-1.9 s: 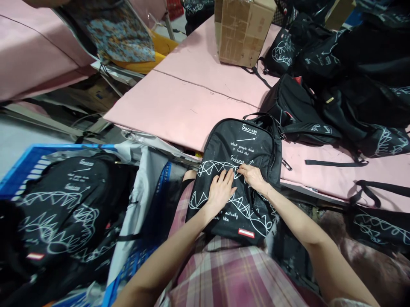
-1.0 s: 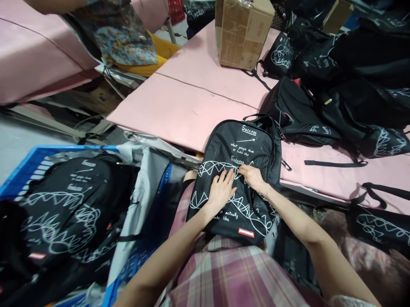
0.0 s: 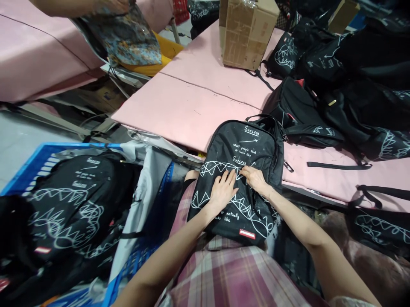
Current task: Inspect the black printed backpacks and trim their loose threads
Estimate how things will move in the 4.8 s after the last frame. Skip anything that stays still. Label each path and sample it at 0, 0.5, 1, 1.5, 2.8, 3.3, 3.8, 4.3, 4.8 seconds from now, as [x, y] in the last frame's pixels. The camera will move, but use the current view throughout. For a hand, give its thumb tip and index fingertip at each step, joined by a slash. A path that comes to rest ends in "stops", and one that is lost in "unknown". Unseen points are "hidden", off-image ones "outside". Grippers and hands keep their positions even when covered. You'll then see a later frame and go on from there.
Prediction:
right hand: [246, 174]/[239, 174] [241, 170]/[239, 170] [241, 170]/[239, 170] [241, 170]/[240, 170] [241, 171]/[241, 172] [241, 170]/[241, 170] [242, 169]/[241, 169] [243, 172]/[241, 170] [249, 165]/[244, 165]

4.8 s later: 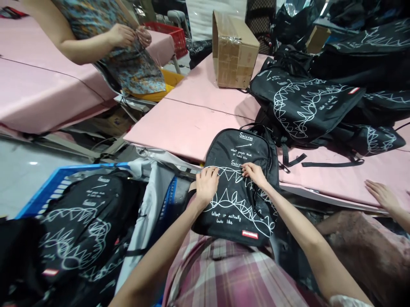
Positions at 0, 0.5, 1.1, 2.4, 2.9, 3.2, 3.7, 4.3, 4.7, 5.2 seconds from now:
left hand: [218, 177]/[220, 170] [214, 166]/[214, 168] [215, 167]/[213, 169] [213, 166]/[214, 167] [213, 166]/[213, 166] [213, 166]/[213, 166] [235, 174]/[233, 173] stops
right hand: [246, 168]/[241, 169] [282, 183]/[278, 185] [287, 185]/[283, 186] [285, 186]/[281, 187] [284, 187]/[281, 188] [285, 187]/[281, 188] [252, 204]/[246, 198] stops

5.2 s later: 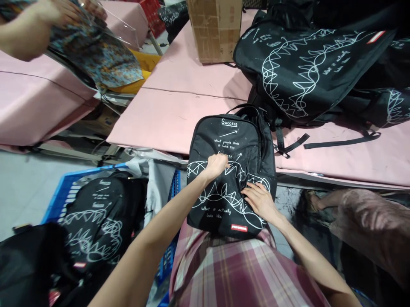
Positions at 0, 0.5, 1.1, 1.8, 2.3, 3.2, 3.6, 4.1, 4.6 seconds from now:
black printed backpack: [231, 173] [232, 173] [231, 173] [231, 173] [230, 174] [233, 176] [232, 174] [228, 176] [220, 186]
black thread snips: [284, 153] [284, 153] [284, 153] [284, 153] [284, 153] [284, 153] [283, 155] [301, 176] [316, 189]
left hand: [228, 164]/[225, 165] [226, 165]/[226, 163] [227, 164]/[225, 164] [226, 164]/[225, 165] [228, 164]/[226, 164] [240, 202]/[245, 191] [240, 229]/[251, 217] [201, 131]/[199, 126] unknown
right hand: [246, 198]/[241, 192] [246, 198]/[241, 192] [246, 198]/[240, 192] [246, 198]/[240, 192] [246, 198]/[241, 192] [279, 158]/[283, 150] [281, 157]/[285, 155] [294, 180]/[294, 177] [293, 169]/[281, 167]

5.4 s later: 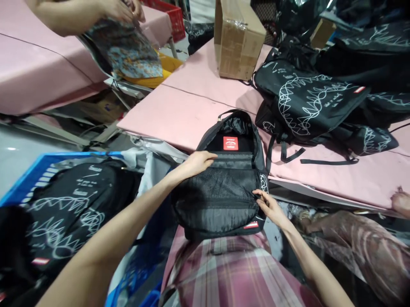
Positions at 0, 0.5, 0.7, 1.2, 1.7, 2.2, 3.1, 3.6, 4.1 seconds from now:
black printed backpack: [223, 179] [229, 179] [229, 179] [230, 184] [232, 188] [234, 187] [238, 184] [230, 181] [219, 191]
black thread snips: [263, 199] [273, 158] [254, 151] [256, 159] [261, 169] [262, 168] [259, 169] [278, 178] [265, 196]
left hand: [213, 162]/[218, 157] [222, 166]/[225, 164] [217, 162]/[220, 155] [204, 155]/[209, 146] [206, 163]/[207, 159] [212, 169]/[221, 167] [216, 174]/[221, 168] [186, 150]/[187, 145] [209, 159]/[212, 153]
right hand: [257, 201]/[253, 194] [265, 162]/[259, 160] [252, 159]/[247, 156] [262, 168]/[255, 167] [268, 177]/[260, 174] [269, 177]/[262, 174] [266, 174]/[261, 172] [278, 180]/[276, 176] [258, 183]/[251, 185]

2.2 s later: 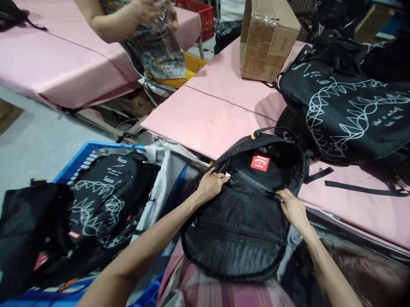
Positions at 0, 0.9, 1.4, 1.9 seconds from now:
black printed backpack: [242, 206] [246, 203] [238, 200] [221, 226]
black thread snips: [277, 197] [278, 195] [294, 207] [274, 234]
left hand: [220, 182]/[230, 180] [224, 188]/[230, 181] [195, 162]/[198, 156] [214, 186]/[218, 178]
right hand: [284, 201]/[276, 196] [281, 197]/[274, 193] [295, 208]/[292, 200] [269, 225]/[260, 226]

